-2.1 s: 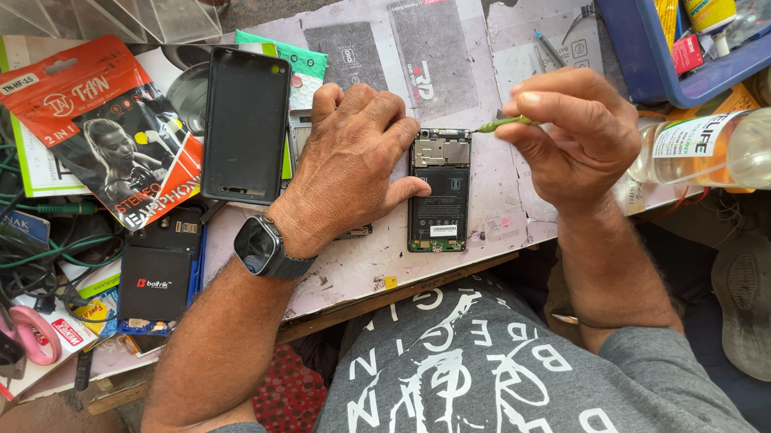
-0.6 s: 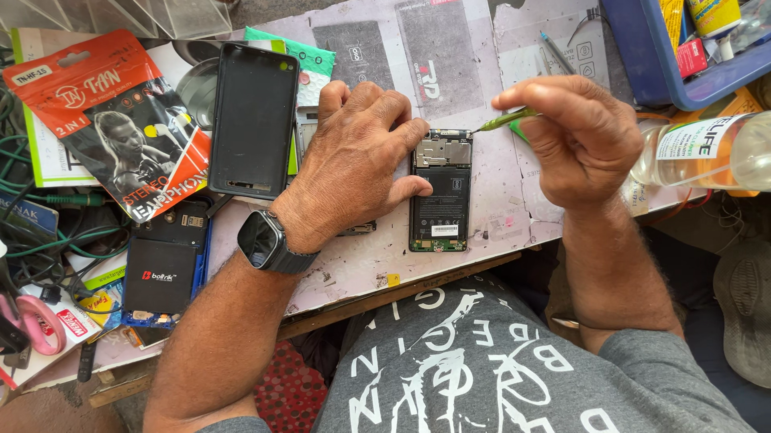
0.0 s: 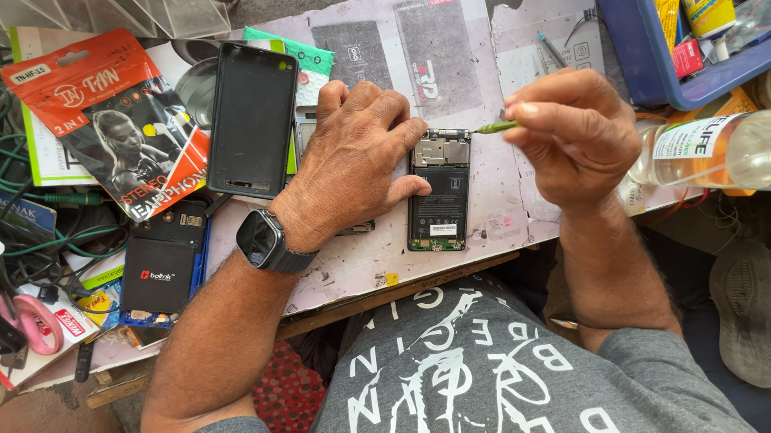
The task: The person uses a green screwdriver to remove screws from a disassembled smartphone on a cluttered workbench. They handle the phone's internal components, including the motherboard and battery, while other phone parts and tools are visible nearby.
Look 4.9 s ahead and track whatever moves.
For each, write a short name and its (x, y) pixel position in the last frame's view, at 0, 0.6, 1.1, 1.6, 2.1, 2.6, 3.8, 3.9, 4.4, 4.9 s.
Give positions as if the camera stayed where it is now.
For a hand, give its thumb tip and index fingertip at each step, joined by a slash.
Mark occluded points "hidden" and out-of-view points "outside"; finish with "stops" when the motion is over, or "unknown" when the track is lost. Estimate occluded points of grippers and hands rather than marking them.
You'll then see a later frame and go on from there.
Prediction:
green precision screwdriver: (511, 124) (508, 119) (506, 121) (506, 119) (506, 122) (507, 125) (500, 120) (494, 127) (495, 117) (503, 133)
left hand: (425, 195)/(423, 132) (425, 196)/(421, 133) (425, 195)/(422, 131) (427, 194)/(422, 130) (427, 195)/(422, 130) (426, 195)/(422, 131) (433, 188)/(431, 131) (434, 185)/(429, 139) (352, 162)/(349, 165) (383, 159)/(365, 135)
right hand: (508, 135)/(526, 105) (504, 131)/(522, 99) (502, 137)/(520, 102) (502, 135)/(520, 97) (507, 133)/(522, 99) (504, 138)/(521, 105) (521, 124)/(546, 78) (511, 128)/(535, 86) (520, 115)/(553, 69) (520, 135)/(547, 103)

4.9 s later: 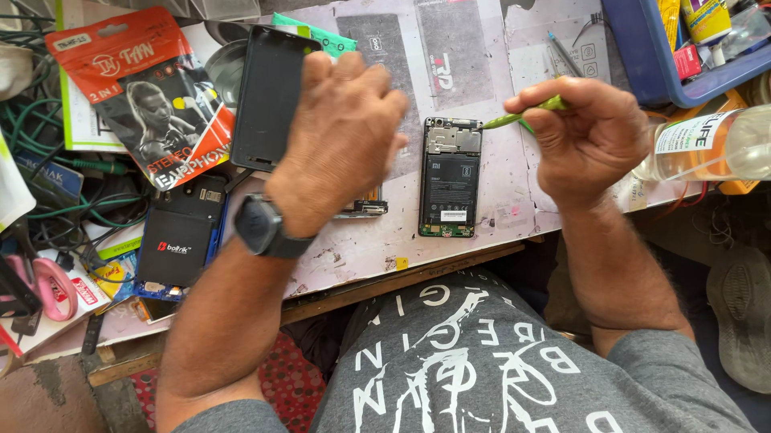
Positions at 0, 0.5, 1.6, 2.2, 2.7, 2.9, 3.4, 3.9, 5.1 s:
green precision screwdriver: (520, 114) (514, 108) (502, 110) (499, 112) (510, 105) (503, 113) (481, 124) (487, 119) (496, 110)
left hand: (402, 142)/(386, 118) (442, 170)/(439, 116) (442, 171)/(436, 116) stops
right hand: (537, 116)/(564, 86) (518, 115)/(546, 84) (483, 110)/(532, 93) (489, 111)/(513, 88) (504, 102)/(545, 79) (494, 113)/(528, 89) (481, 125)/(494, 103) (492, 121)/(506, 99) (501, 110)/(513, 86)

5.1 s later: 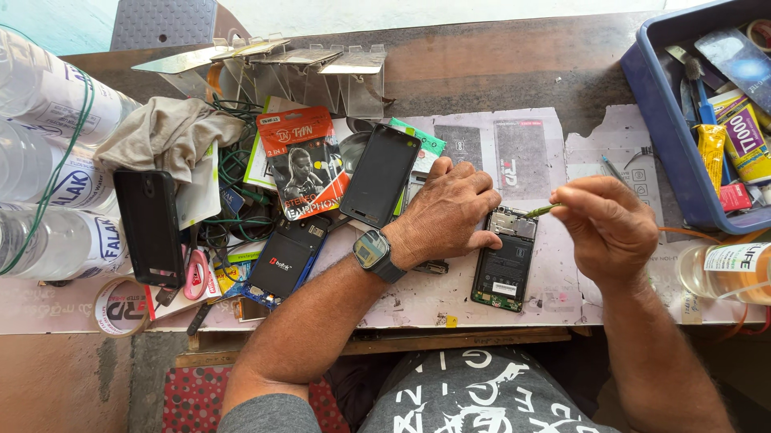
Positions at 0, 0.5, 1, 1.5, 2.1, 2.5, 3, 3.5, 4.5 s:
left hand: (499, 251)/(495, 205) (499, 252)/(495, 205) (498, 253)/(495, 206) (499, 252)/(495, 205) (496, 251)/(491, 206) (495, 247)/(491, 204) (495, 246)/(493, 204) (495, 246)/(493, 202) (509, 226)/(504, 215)
right hand: (552, 209)/(562, 192) (555, 210)/(564, 192) (552, 210)/(560, 192) (550, 212)/(558, 192) (545, 214)/(555, 194) (544, 208)/(552, 188) (547, 208)/(556, 185) (546, 205)/(558, 183) (567, 209)/(586, 185)

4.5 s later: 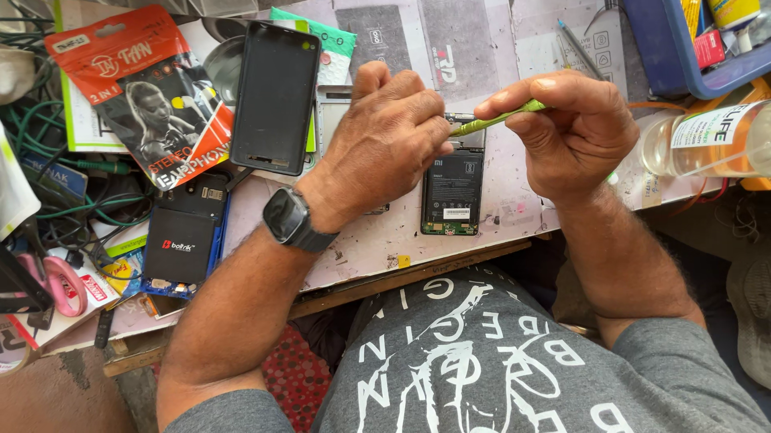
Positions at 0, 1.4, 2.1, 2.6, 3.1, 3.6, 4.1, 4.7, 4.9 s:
green precision screwdriver: (498, 118) (514, 138) (504, 170) (481, 201) (473, 202) (478, 201) (515, 125) (504, 121) (498, 120)
left hand: (452, 150)/(444, 138) (434, 160)/(443, 112) (431, 167)/(448, 103) (430, 169)/(444, 109) (436, 169)/(446, 114) (437, 171)/(446, 115) (437, 171)/(436, 134) stops
right hand: (520, 124)/(543, 87) (521, 150)/(558, 114) (489, 178)/(518, 153) (468, 211)/(469, 196) (472, 214)/(464, 199) (477, 206)/(469, 192) (493, 142)/(550, 84) (484, 141)/(535, 81) (472, 140)/(514, 81)

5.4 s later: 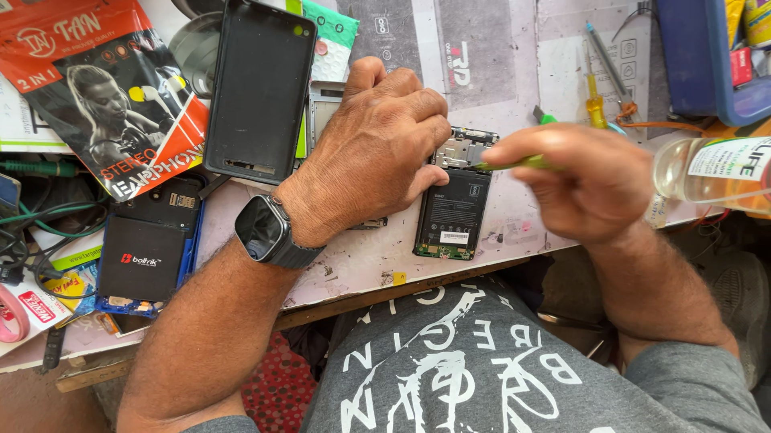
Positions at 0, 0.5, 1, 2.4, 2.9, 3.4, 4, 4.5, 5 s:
green precision screwdriver: (513, 164) (548, 129) (530, 146) (527, 154) (523, 159) (518, 167) (493, 169) (486, 168) (484, 167)
left hand: (443, 183)/(444, 138) (437, 179)/(434, 143) (435, 175)/(429, 145) (424, 198)/(408, 151) (417, 198)/(397, 149) (416, 195)/(395, 147) (422, 199)/(412, 84) stops
right hand: (519, 168)/(545, 130) (551, 132)/(610, 93) (532, 144)/(577, 106) (535, 159)/(572, 114) (529, 160)/(572, 125) (524, 172)/(576, 129) (495, 170)/(533, 126) (488, 165)/(535, 129) (487, 164)/(533, 129)

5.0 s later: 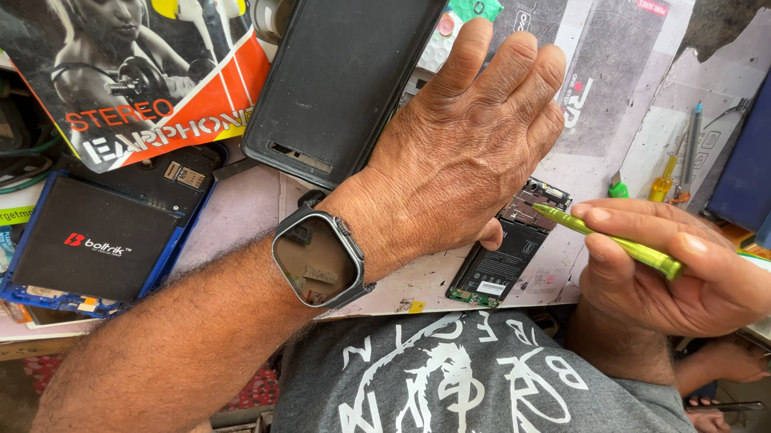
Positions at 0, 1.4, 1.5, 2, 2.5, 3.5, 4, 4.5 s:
green precision screwdriver: (599, 235) (656, 235) (660, 228) (603, 242) (602, 240) (574, 235) (571, 244) (567, 246)
right hand: (601, 232)/(694, 227) (666, 232)/(751, 210) (667, 228)/(749, 205) (584, 256)/(683, 224) (591, 252)/(685, 212) (567, 275)/(629, 252) (563, 274)/(612, 272) (573, 295)/(611, 284)

